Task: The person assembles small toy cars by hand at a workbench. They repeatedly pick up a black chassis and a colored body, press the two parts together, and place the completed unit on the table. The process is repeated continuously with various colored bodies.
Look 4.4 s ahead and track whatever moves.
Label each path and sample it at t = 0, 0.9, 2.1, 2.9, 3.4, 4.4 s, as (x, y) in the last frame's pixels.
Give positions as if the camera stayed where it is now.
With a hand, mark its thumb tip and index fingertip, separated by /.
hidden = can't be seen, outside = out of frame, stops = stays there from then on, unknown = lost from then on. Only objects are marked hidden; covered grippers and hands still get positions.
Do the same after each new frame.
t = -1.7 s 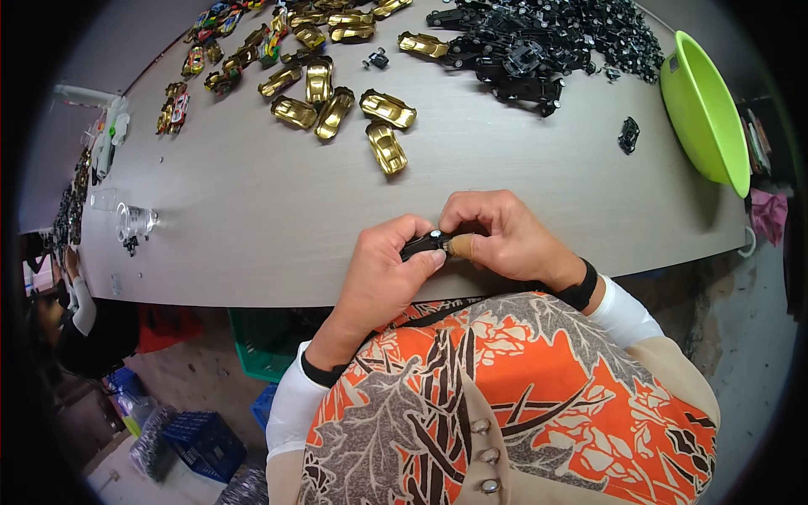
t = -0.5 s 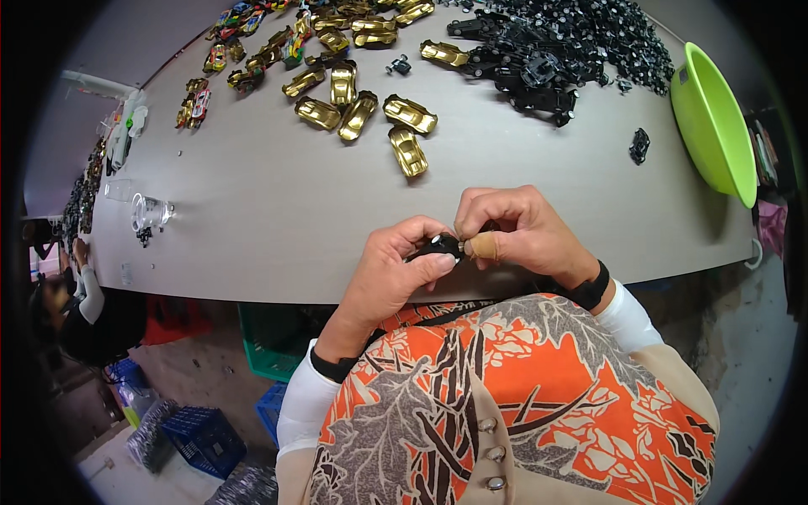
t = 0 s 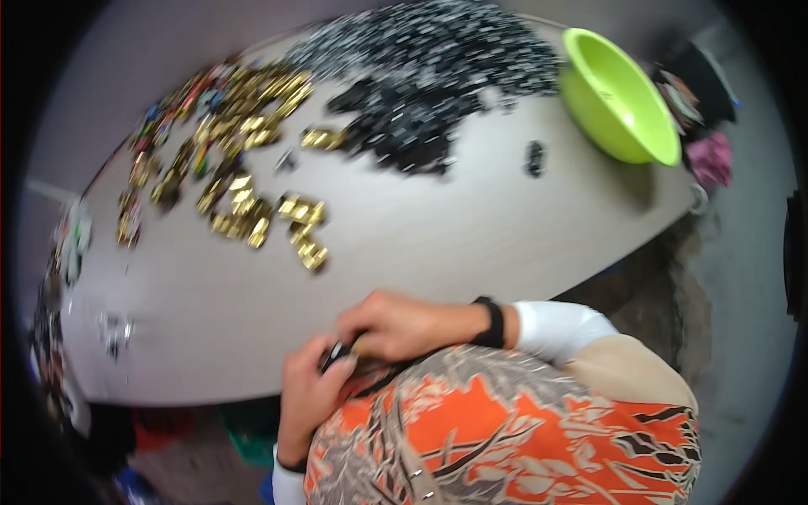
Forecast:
black wheeled car chassis: (535, 159) (392, 270) (286, 291) (317, 303) (324, 302) (315, 305)
blue and red car body with gold interior: (308, 250) (308, 250) (325, 288) (338, 284) (336, 289) (332, 287)
small metal hand tool: (374, 295) (371, 252) hidden hidden hidden hidden
left hand: (346, 361)/(343, 346) (344, 308)/(343, 276) (314, 280)/(298, 273) (322, 298)/(317, 272) (323, 302)/(314, 266) (323, 310)/(311, 270)
right hand: (360, 348)/(351, 344) (408, 284)/(402, 264) (334, 299)/(331, 278) (348, 293)/(337, 272) (347, 300)/(335, 274) (346, 300)/(333, 266)

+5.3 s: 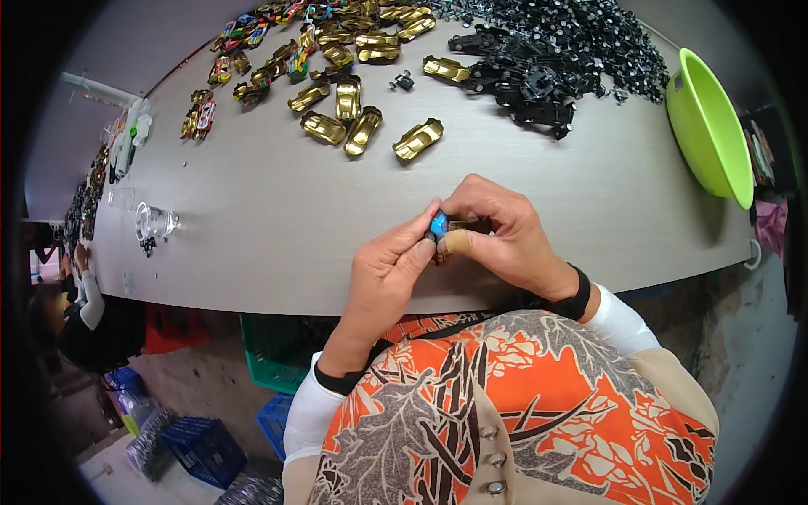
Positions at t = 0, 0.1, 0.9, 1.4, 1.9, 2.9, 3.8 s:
black wheeled car chassis: (431, 236) (433, 246) (433, 248) (415, 239) (430, 264) hidden hidden
blue and red car body with gold interior: (439, 231) (442, 233) (431, 240) (431, 244) (432, 250) hidden hidden
yellow and black car body with gold interior: (418, 139) (418, 139) (418, 139) (418, 139) (418, 139) (419, 143) (452, 150)
small metal hand tool: hidden hidden (453, 246) (463, 240) (454, 260) hidden (489, 101)
left hand: (433, 242)/(432, 204) (432, 247)/(432, 208) (446, 258)/(448, 239) (413, 234)/(405, 211) (441, 273)/(442, 255) (309, 335)/(294, 312) (435, 159)/(435, 168)
right hand: (448, 235)/(441, 215) (450, 235)/(447, 218) (460, 243)/(453, 236) (470, 236)/(468, 232) (462, 259)/(461, 259) (441, 157)/(433, 136) (528, 147)/(526, 140)

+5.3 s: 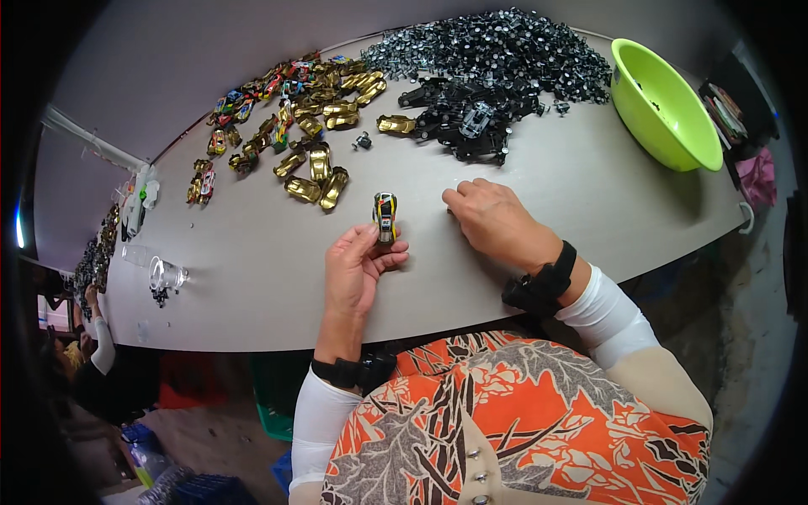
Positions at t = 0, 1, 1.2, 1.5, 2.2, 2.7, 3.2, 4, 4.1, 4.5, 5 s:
yellow and black car body with gold interior: (385, 218) (393, 187) (409, 190) (403, 187) (457, 171) (510, 152) (428, 177) (416, 173) (417, 165) (412, 162) (411, 168)
black wheeled car chassis: hidden hidden hidden hidden hidden (488, 158) (411, 190) (409, 193) (396, 191) (387, 187) (393, 191)
small metal hand tool: (452, 205) (477, 190) (484, 180) (481, 182) hidden hidden hidden hidden hidden (457, 177) (452, 182)
left hand: (371, 226)/(384, 228) (377, 192)/(390, 197) (394, 200)/(406, 203) (388, 200)/(404, 203) (453, 207)/(455, 200) (476, 136)/(472, 122) (413, 198)/(411, 166) (409, 203)/(411, 180) (388, 193)/(395, 172) (376, 193)/(385, 168) (383, 196)/(393, 172)
right hand: (469, 213)/(461, 207) (484, 177)/(481, 169) (491, 171)/(486, 170) (486, 174)/(480, 169) (457, 192)/(459, 176) (507, 160)/(508, 147) (436, 196)/(429, 182) (431, 167)/(417, 161) (433, 166)/(425, 150) (423, 187)/(424, 148) (421, 189)/(420, 158)

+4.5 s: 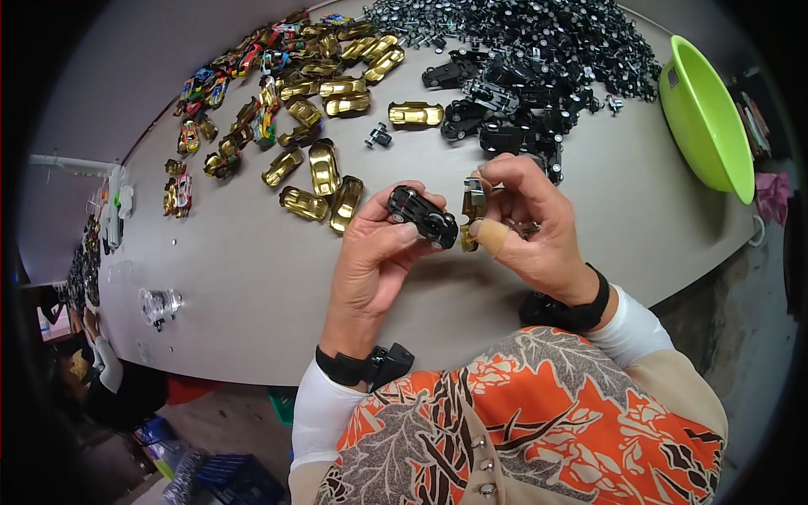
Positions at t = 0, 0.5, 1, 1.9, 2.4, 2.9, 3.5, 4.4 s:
yellow and black car body with gold interior: (473, 211) (470, 216) (454, 220) (445, 224) hidden hidden hidden (448, 245)
black wheeled car chassis: (423, 216) (431, 222) (437, 227) (437, 240) (437, 244) (438, 253) (443, 245) (441, 255)
small metal hand tool: (526, 230) (519, 233) (495, 241) (476, 230) (464, 241) (469, 247) (484, 223) (474, 246)
left hand: (410, 229)/(416, 183) (420, 233)/(427, 190) (436, 242)/(438, 198) (443, 251)/(446, 207) (444, 243)/(448, 233) (450, 254)/(455, 246) (440, 253)/(450, 237) (450, 264)/(458, 250)
right hand: (475, 228)/(479, 175) (471, 228)/(473, 187) (461, 240)/(454, 203) (459, 258)/(459, 220) (475, 243)/(464, 232) (479, 250)/(472, 249) (489, 223)/(473, 211) (483, 251)/(480, 250)

